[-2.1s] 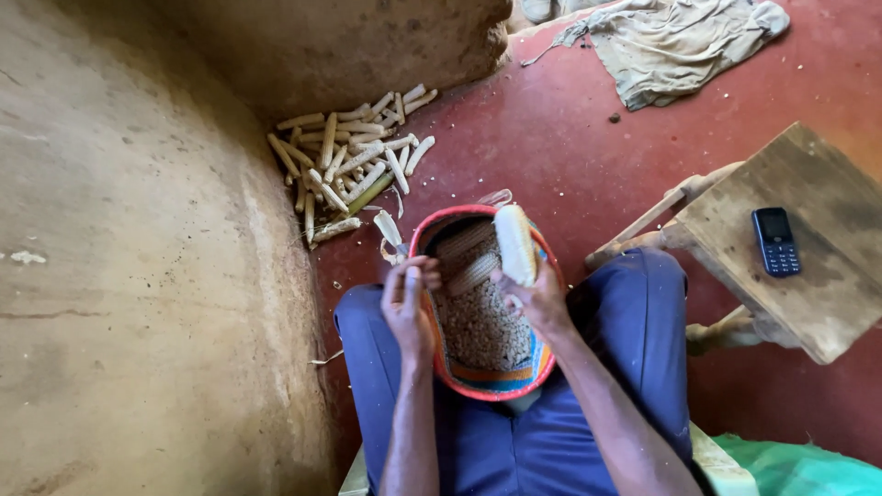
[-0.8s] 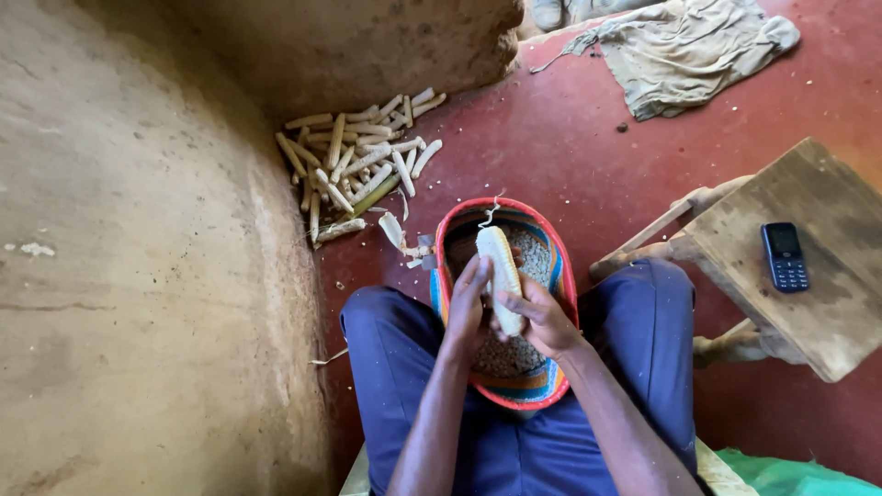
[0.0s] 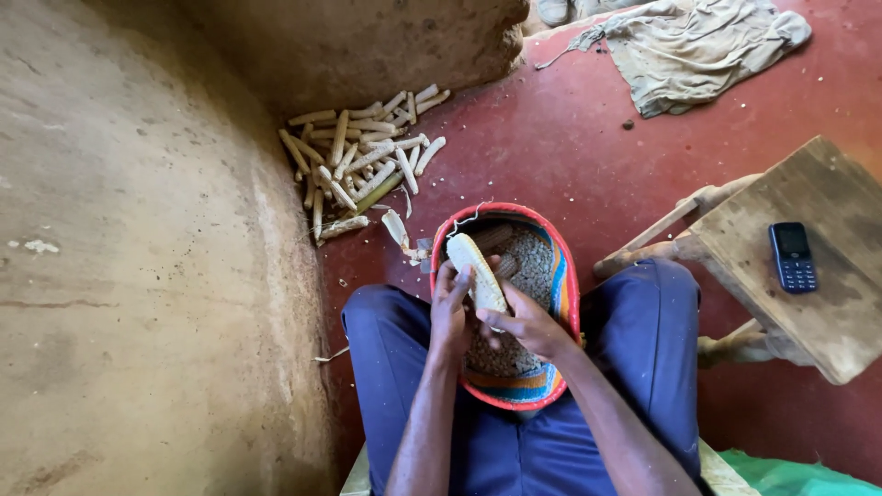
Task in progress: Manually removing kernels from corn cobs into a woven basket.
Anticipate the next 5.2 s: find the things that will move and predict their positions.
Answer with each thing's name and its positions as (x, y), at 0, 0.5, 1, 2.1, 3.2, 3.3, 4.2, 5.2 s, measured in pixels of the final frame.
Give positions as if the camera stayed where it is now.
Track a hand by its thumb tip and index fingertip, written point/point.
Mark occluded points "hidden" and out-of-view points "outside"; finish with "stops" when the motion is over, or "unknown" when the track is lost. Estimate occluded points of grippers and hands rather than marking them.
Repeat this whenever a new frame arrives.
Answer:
pale corn cob: (478, 278) (478, 283) (478, 284) (469, 277) (474, 284) (474, 281) (462, 286) (459, 290)
left hand: (471, 267)/(471, 261) (472, 271)/(476, 248) (463, 273)/(478, 245) (471, 273)/(464, 262) (469, 281)/(478, 255) (472, 277)/(477, 259) (470, 272)/(479, 268) (468, 275)/(440, 247)
right hand: (475, 315)/(473, 294) (477, 309)/(472, 282) (476, 312)/(468, 284) (481, 308)/(473, 269) (484, 322)/(475, 270) (475, 318)/(478, 267) (483, 303)/(473, 277) (495, 302)/(484, 305)

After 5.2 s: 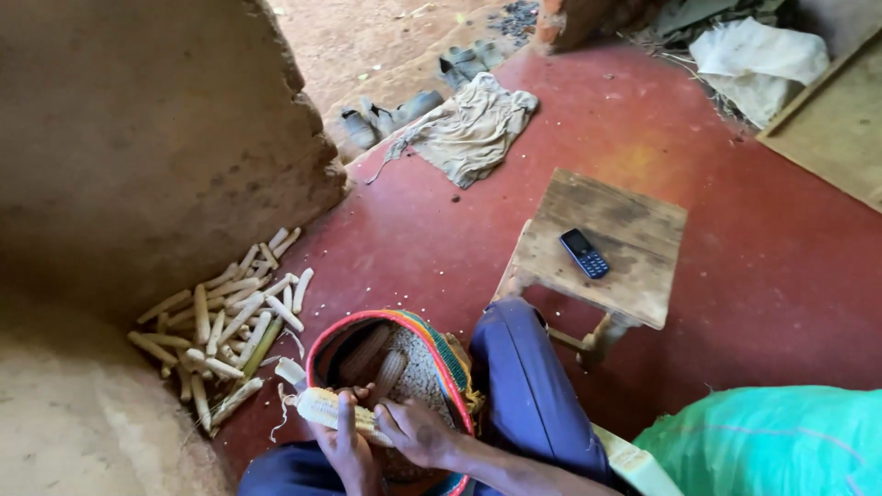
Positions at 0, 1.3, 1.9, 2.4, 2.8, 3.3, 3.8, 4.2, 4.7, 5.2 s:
pale corn cob: (342, 415) (343, 411) (358, 400) (354, 403) (353, 410) (354, 415) (340, 410) (340, 408) (342, 422) (331, 420)
left hand: (344, 397)/(311, 383) (354, 396)/(347, 389) (365, 392)/(356, 379) (364, 396)/(355, 382) (352, 395)/(350, 387) (332, 397)/(344, 397) (318, 403)/(323, 392) (344, 400)/(320, 386) (335, 404)/(324, 392) (322, 403)/(309, 398)
right hand: (376, 410)/(372, 416) (364, 437)/(352, 399) (378, 428)/(360, 391) (374, 429)/(354, 385) (372, 432)/(357, 396) (376, 454)/(357, 419) (364, 431)/(361, 426) (368, 415)/(367, 404) (372, 414)/(377, 443) (358, 436)/(371, 428)

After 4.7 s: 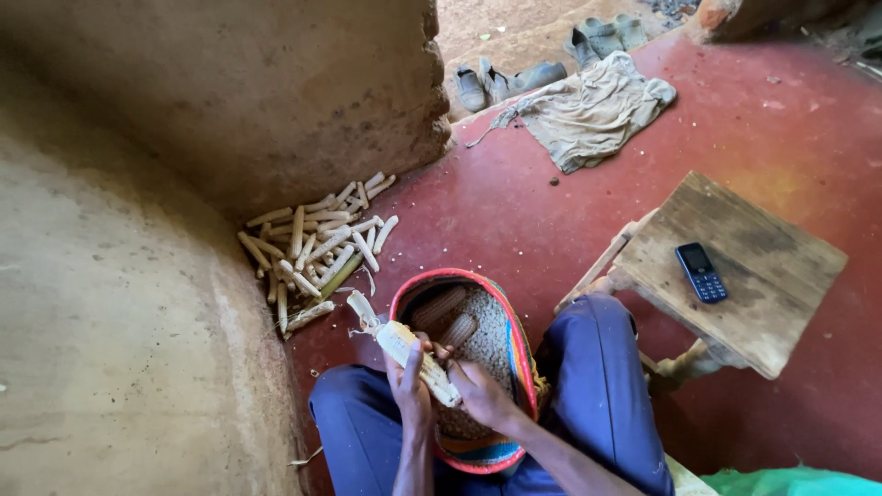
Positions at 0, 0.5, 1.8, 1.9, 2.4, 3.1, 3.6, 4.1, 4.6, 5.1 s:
pale corn cob: (419, 362) (409, 357) (403, 361) (408, 361) (395, 362) (396, 365) (404, 364) (403, 369) (419, 355) (426, 364)
left hand: (418, 344)/(408, 330) (405, 339)/(392, 331) (409, 347)/(395, 336) (413, 348)/(401, 338) (389, 346)/(377, 331) (382, 350)/(381, 337) (395, 346)/(394, 336) (378, 350)/(393, 334) (396, 344)/(409, 320) (395, 344)/(419, 326)
right hand: (446, 364)/(446, 391) (433, 379)/(444, 376) (443, 358)/(443, 371) (449, 356)/(443, 367) (435, 373)/(436, 380) (436, 372)/(443, 388) (433, 373)/(431, 378) (444, 368)/(444, 386) (443, 366)/(436, 351) (439, 377)/(436, 371)

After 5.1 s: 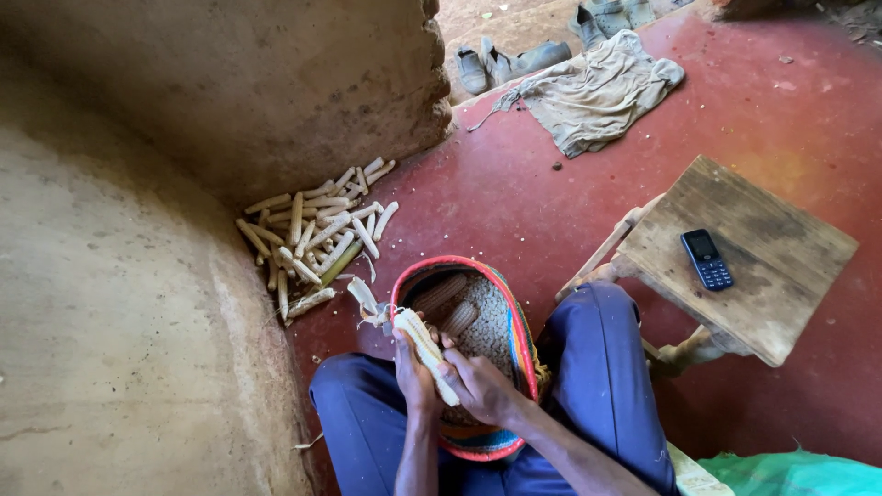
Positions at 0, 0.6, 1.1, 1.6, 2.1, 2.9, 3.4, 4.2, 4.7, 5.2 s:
pale corn cob: (427, 355) (439, 354) (439, 362) (450, 365) (462, 382) (457, 379) (457, 376) (446, 383) (454, 387) (462, 388)
left hand: (395, 335)/(421, 316) (419, 325)/(426, 315) (408, 329)/(439, 330) (424, 330)/(433, 303) (425, 336)/(448, 339) (413, 330)/(440, 332) (415, 337)/(438, 339) (431, 333)/(428, 340) (435, 341)/(425, 347) (428, 337)/(439, 347)
right hand: (441, 369)/(438, 362) (434, 355)/(438, 324) (452, 347)/(447, 355) (456, 337)/(449, 348) (449, 335)/(435, 336) (439, 344)/(437, 344) (455, 339)/(450, 348) (440, 358)/(427, 352) (441, 356)/(438, 371) (453, 344)/(444, 358)

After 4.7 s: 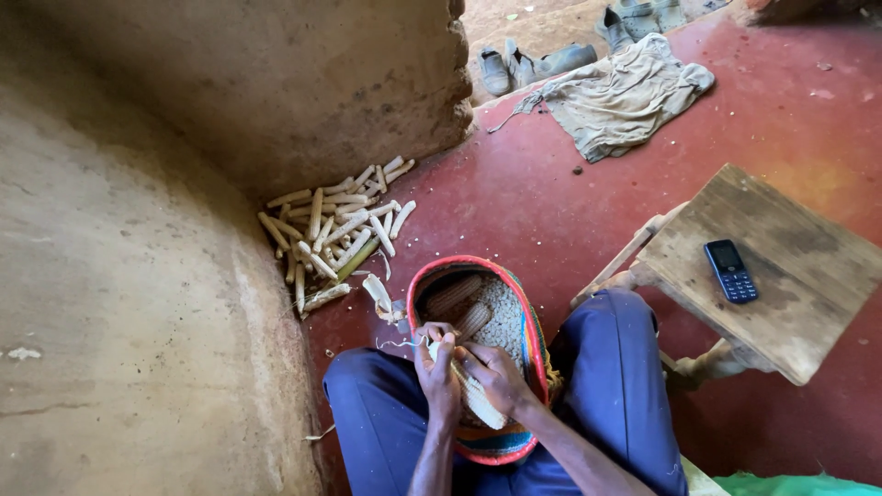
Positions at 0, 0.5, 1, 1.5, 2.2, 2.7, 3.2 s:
pale corn cob: (467, 384) (476, 385) (453, 378) (447, 374) (444, 342) (444, 348) (442, 352)
left hand: (450, 338)/(440, 343) (444, 334)/(455, 343) (437, 336)/(420, 335) (431, 333)/(414, 336) (442, 322)/(459, 323) (426, 321)/(451, 334) (441, 323)/(442, 334)
right hand: (456, 353)/(452, 368) (468, 342)/(458, 355) (454, 359)/(463, 377) (446, 367)/(457, 380) (454, 360)/(462, 352) (457, 353)/(450, 358) (452, 359)/(452, 363)

